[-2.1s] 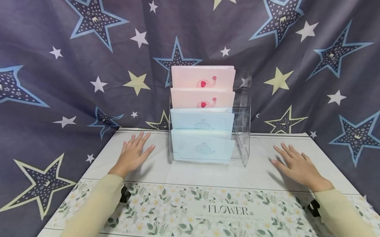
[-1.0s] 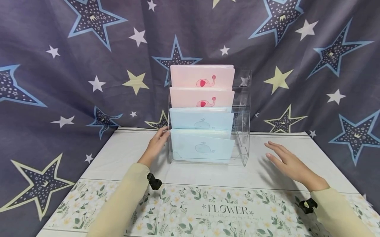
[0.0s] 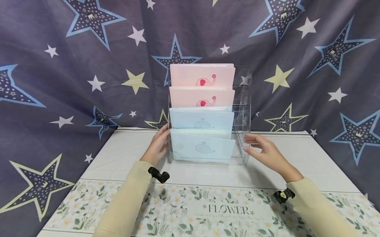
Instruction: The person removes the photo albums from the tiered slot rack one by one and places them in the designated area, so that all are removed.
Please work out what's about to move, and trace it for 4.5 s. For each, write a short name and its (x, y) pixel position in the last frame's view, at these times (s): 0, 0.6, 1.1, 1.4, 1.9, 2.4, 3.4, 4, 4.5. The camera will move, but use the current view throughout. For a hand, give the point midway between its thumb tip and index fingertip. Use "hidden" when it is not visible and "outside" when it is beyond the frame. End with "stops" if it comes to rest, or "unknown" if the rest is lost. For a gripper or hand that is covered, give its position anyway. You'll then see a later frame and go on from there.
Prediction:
light blue whale photo album: (202, 145) (202, 145) (202, 145) (201, 145) (202, 145) (201, 145) (202, 145) (206, 142) (221, 137)
right hand: (241, 142) (228, 139) (225, 140) (223, 140) (222, 142) (219, 145) (221, 142) (225, 139) (240, 134)

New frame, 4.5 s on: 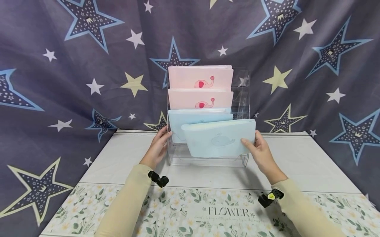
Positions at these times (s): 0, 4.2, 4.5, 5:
light blue whale photo album: (220, 139) hidden (281, 147) (281, 147)

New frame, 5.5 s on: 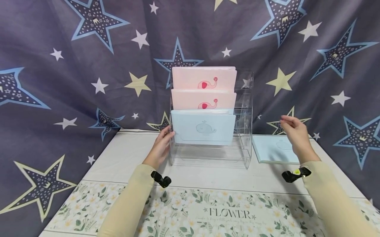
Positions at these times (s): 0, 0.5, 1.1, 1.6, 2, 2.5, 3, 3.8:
light blue whale photo album: (204, 128) (204, 128) (204, 128) (203, 127) (203, 128) (202, 127) (204, 125) (223, 107)
right hand: (276, 119) (238, 120) (228, 123) (223, 125) (219, 127) (219, 126) (223, 122) (244, 108)

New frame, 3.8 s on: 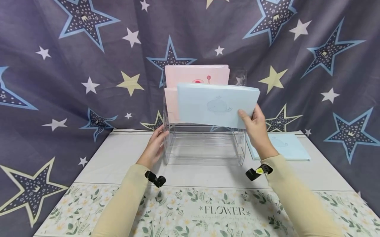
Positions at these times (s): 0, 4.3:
light blue whale photo album: (217, 105) (304, 173)
right hand: (237, 106) (311, 165)

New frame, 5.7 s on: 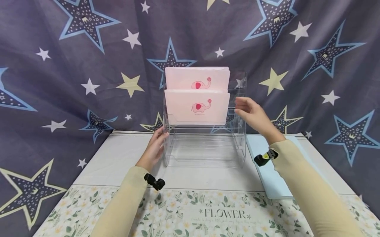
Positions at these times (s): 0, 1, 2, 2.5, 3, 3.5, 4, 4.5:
pink elephant photo album: (198, 107) (197, 108) (196, 107) (198, 104) (208, 99) (220, 109) (226, 136) (233, 166)
right hand: (232, 104) (216, 105) (213, 104) (215, 100) (226, 98) (238, 105) (244, 126) (248, 153)

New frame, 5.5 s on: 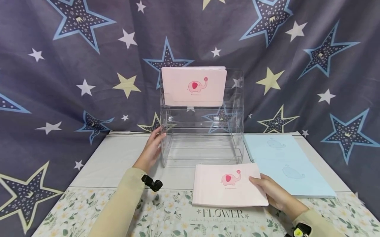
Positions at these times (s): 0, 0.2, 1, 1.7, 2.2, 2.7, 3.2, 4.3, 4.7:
right hand: (244, 174) (245, 175) (255, 163) (242, 130) (232, 100) (224, 82) (217, 77) (209, 82) (211, 79)

